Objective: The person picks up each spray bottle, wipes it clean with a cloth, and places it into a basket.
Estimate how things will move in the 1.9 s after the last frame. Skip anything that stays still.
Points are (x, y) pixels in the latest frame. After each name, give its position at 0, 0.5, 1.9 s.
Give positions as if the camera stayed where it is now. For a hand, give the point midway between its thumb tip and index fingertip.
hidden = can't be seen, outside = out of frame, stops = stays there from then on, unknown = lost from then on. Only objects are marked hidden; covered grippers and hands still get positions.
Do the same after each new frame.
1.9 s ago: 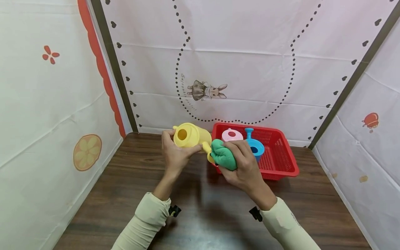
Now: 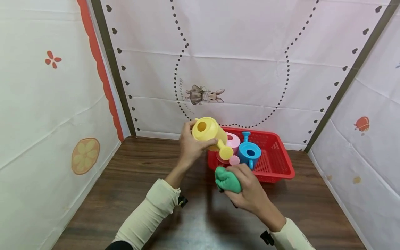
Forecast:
yellow watering can: (209, 132) (247, 129) (269, 160)
green cloth: (227, 180) (212, 216) (207, 223)
left hand: (200, 129) (237, 125) (260, 157)
right hand: (215, 180) (201, 216) (195, 224)

